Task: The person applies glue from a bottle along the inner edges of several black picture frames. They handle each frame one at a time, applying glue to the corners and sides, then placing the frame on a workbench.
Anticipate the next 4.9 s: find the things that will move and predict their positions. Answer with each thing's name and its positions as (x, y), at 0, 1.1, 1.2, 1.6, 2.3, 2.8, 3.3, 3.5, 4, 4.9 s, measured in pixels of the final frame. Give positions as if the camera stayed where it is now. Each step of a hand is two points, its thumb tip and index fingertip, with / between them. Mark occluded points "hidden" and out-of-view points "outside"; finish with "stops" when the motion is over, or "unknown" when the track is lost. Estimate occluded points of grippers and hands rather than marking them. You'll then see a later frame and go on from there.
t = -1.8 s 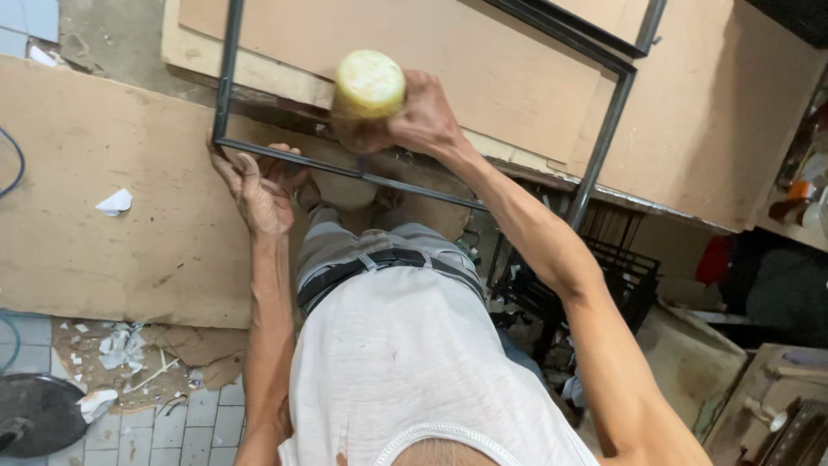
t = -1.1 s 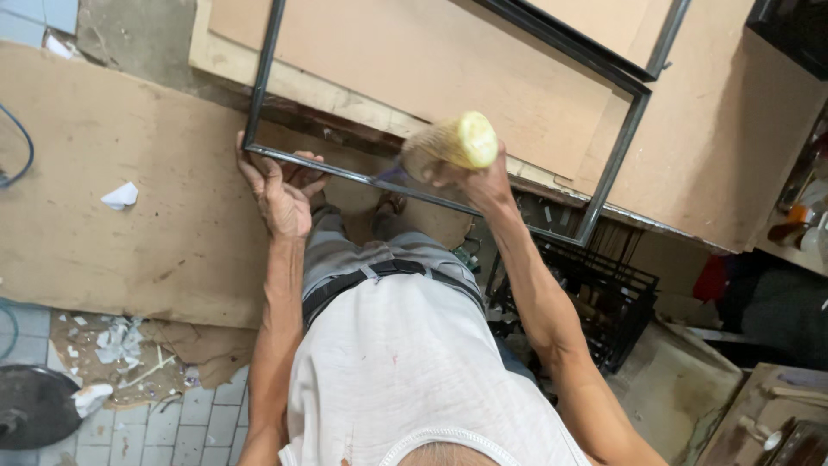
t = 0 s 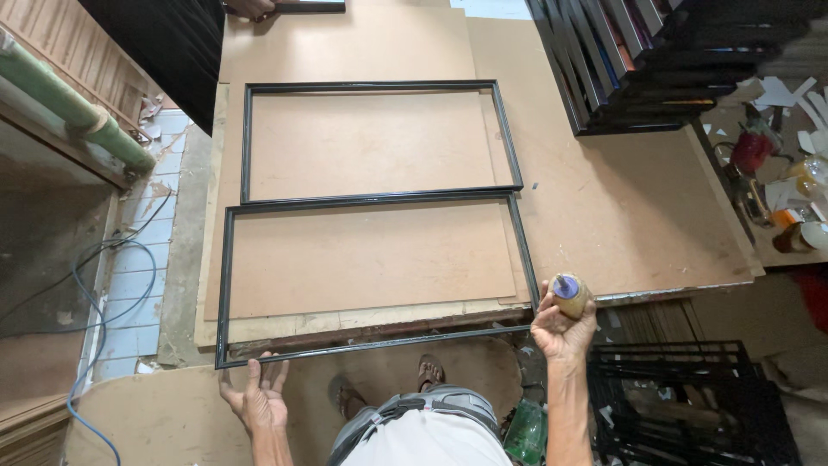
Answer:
glue bottle with purple nozzle: (569, 295) (577, 291) (576, 289) (589, 303) (633, 352) (611, 332) (624, 339) (625, 345) (619, 348) (631, 356)
black rectangular picture frame: (378, 272) (387, 267) (387, 266) (385, 269) (366, 276) (322, 280) (327, 283) (325, 285) (322, 288) (317, 289)
black rectangular picture frame: (378, 140) (378, 140) (378, 140) (378, 140) (376, 146) (328, 152) (333, 150) (333, 154) (328, 154) (326, 163)
left hand: (256, 363)/(222, 366) (314, 310)/(305, 303) (323, 312)/(314, 304) (341, 284)/(335, 269) (349, 203)/(348, 197) (312, 207)/(311, 197) (315, 209)/(314, 199) (313, 210)/(313, 200) (304, 213)/(302, 204) (306, 216)/(302, 203)
right hand: (589, 299)/(559, 280) (600, 294)/(575, 272) (599, 291)/(572, 268) (609, 306)/(576, 284) (658, 366)/(619, 333) (635, 346)/(601, 314) (649, 352)/(614, 320) (650, 358)/(615, 324) (644, 361)/(611, 327) (657, 372)/(625, 335)

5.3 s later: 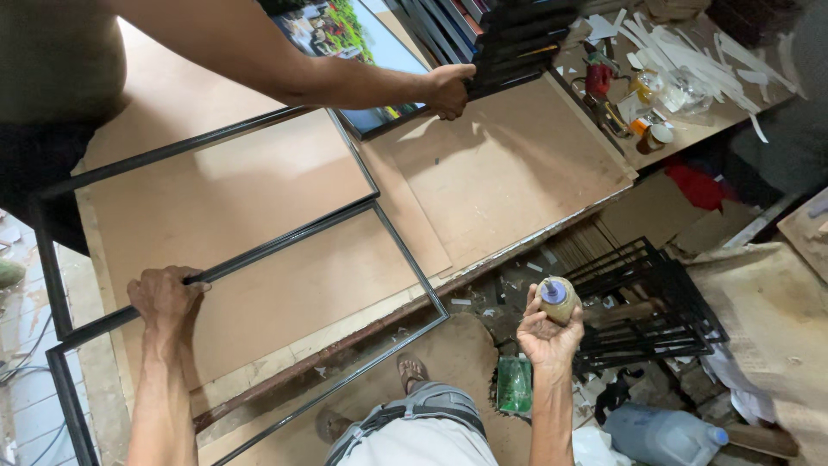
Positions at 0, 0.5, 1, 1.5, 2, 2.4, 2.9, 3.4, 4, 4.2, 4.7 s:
glue bottle with purple nozzle: (558, 299) (555, 287) (552, 294) (549, 294) (551, 282) (555, 266) (531, 285) (492, 308) (520, 306) (514, 297) (471, 273)
black rectangular picture frame: (246, 349) (249, 350) (246, 356) (248, 356) (261, 341) (266, 333) (264, 333) (260, 303) (267, 303) (267, 303) (252, 314)
black rectangular picture frame: (207, 217) (203, 219) (202, 215) (200, 221) (198, 206) (199, 208) (199, 205) (123, 199) hidden hidden hidden
left hand: (208, 281)/(200, 273) (208, 283)/(203, 275) (208, 285)/(199, 275) (209, 285)/(200, 273) (208, 283)/(201, 269) (204, 281)/(204, 272) (218, 282)/(207, 269) (191, 254)/(193, 250) (140, 357)/(82, 354) outside outside
right hand: (579, 304)/(548, 283) (576, 294)/(543, 272) (573, 298)/(542, 279) (569, 296)/(540, 278) (570, 282)/(531, 268) (573, 267)/(536, 254) (545, 286)/(514, 271) (507, 312)/(482, 296) (536, 312)/(508, 295) (530, 301)/(500, 287) (487, 276)/(457, 267)

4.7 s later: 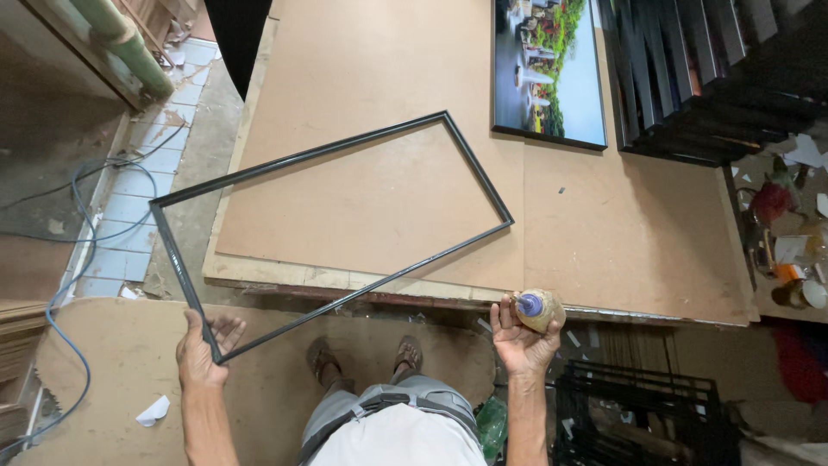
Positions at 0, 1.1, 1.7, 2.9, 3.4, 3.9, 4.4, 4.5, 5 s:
glue bottle with purple nozzle: (538, 309) (589, 394) outside outside outside (767, 454) (638, 285) (601, 273) (521, 287)
black rectangular picture frame: (336, 227) (452, 197) stops
black rectangular picture frame: hidden hidden hidden (652, 446) outside (608, 324) (550, 279) (554, 280) (548, 283)
left hand: (184, 308)/(209, 316) (408, 235)/(399, 196) (464, 305)/(467, 298) (638, 437)/(645, 434) (627, 420)/(627, 409) (463, 331)/(459, 340) (461, 344)/(425, 318) (466, 343)/(427, 318) (485, 347)/(444, 321)
right hand: (554, 323)/(527, 296) (603, 409)/(578, 374) outside outside outside outside/(752, 427) (630, 298)/(616, 274) (594, 287)/(583, 263) (518, 303)/(508, 276)

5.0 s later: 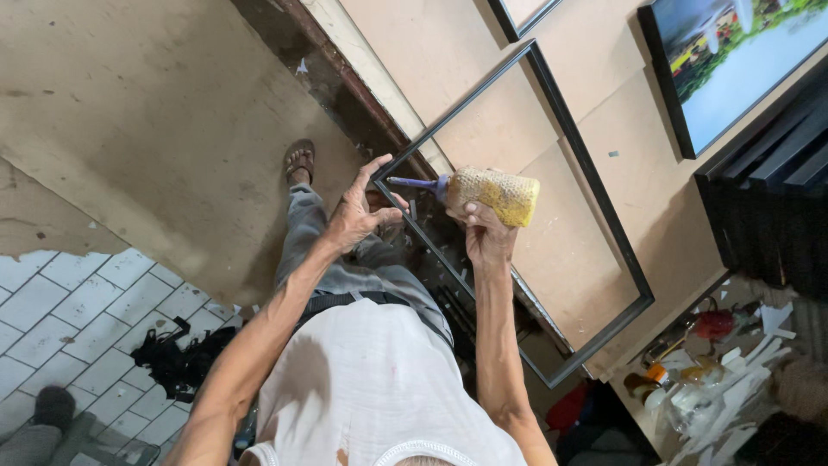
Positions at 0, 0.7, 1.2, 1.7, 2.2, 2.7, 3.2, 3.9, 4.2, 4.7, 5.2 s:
glue bottle with purple nozzle: (488, 198) (479, 194) (556, 136) (590, 97) (599, 202) (658, 328) (645, 330) (574, 417) (547, 321) (453, 181) (549, 375)
black rectangular picture frame: (515, 217) (518, 215) (522, 222) (529, 220) (531, 223) (501, 220) (500, 210) (513, 222) (521, 235) (533, 246) (541, 248)
left hand: (401, 215)/(388, 158) (396, 220)/(383, 165) (392, 221)/(379, 168) (390, 217)/(378, 165) (372, 209)/(362, 163) (343, 182)/(342, 163) (349, 181)/(343, 163) (353, 193)/(345, 178) (372, 201)/(369, 186) (373, 195)/(394, 201) (388, 208)/(388, 197)
right hand: (470, 209)/(487, 176) (457, 206)/(484, 172) (541, 140)/(560, 119) (560, 94)/(603, 75) (571, 189)/(622, 181) (641, 316)/(672, 322) (637, 315)/(673, 323) (558, 411)/(587, 406) (527, 329)/(544, 312) (435, 191)/(460, 168) (532, 379)/(554, 363)

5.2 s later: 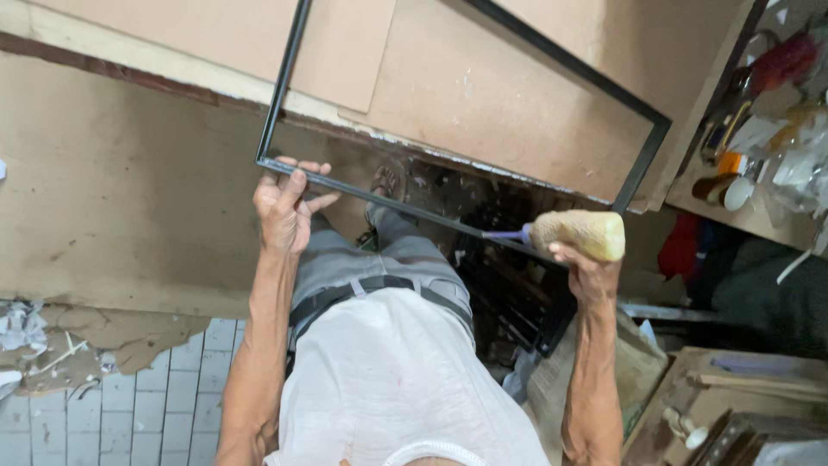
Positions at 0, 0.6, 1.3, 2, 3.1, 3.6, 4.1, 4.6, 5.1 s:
glue bottle with purple nozzle: (573, 236) (577, 162) (514, 271) (487, 441) (568, 392) (617, 263) (586, 154) (481, 73) (367, 75)
black rectangular picture frame: (459, 114) (140, 36) outside stops
black rectangular picture frame: hidden hidden hidden (545, 301) (529, 276) (479, 132) (437, 39) (427, 73) (409, 71)
left hand: (299, 174)/(294, 163) (5, 234)/(3, 238) (266, 109)/(270, 93) (520, 301)/(534, 303) (495, 225)/(495, 219) (284, 114)/(293, 136) (280, 136)/(247, 106) (260, 133)/(223, 101) (299, 154)/(253, 111)
right hand: (557, 249)/(573, 220) (569, 173)/(574, 167) (529, 291)/(508, 247) (487, 463)/(488, 426) (579, 410)/(576, 380) (628, 286)/(618, 245) (592, 163)/(593, 135) (467, 95)/(465, 70) (358, 89)/(358, 68)

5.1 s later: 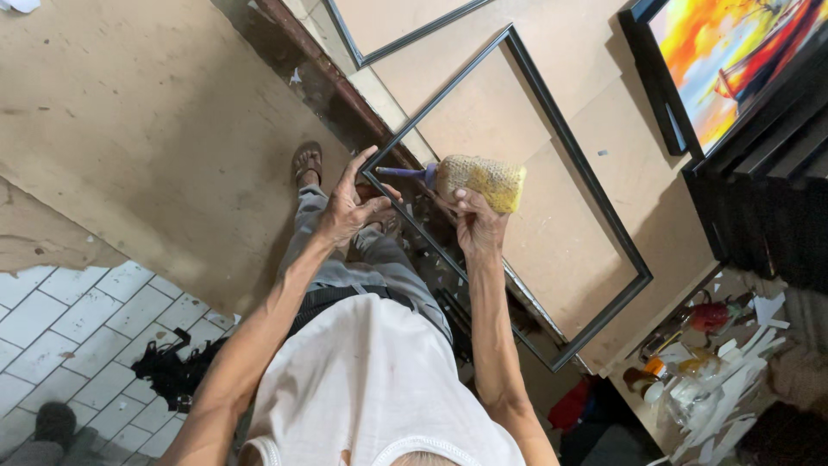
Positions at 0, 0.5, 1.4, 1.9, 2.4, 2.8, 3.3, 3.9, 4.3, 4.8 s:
glue bottle with purple nozzle: (476, 184) (453, 194) (533, 120) (555, 81) (589, 217) (649, 310) (610, 315) (567, 407) (554, 333) (377, 94)
black rectangular picture frame: (507, 201) (505, 198) (506, 207) (508, 205) (495, 202) (473, 196) (465, 186) (481, 197) (483, 200) (496, 212)
left hand: (388, 203)/(372, 150) (388, 208)/(371, 155) (381, 209)/(363, 159) (379, 205)/(360, 155) (355, 195)/(338, 148) (333, 181)/(318, 134) (333, 173)/(326, 166) (341, 179)/(334, 170) (350, 189)/(344, 173) (354, 187)/(351, 172)
right hand: (464, 188)/(472, 174) (432, 212)/(456, 168) (515, 121)/(541, 99) (525, 78)/(576, 51) (566, 206)/(612, 199) (633, 296)/(665, 302) (601, 307)/(638, 306) (559, 398)/(586, 391) (538, 339)/(558, 317) (373, 127)/(404, 96)

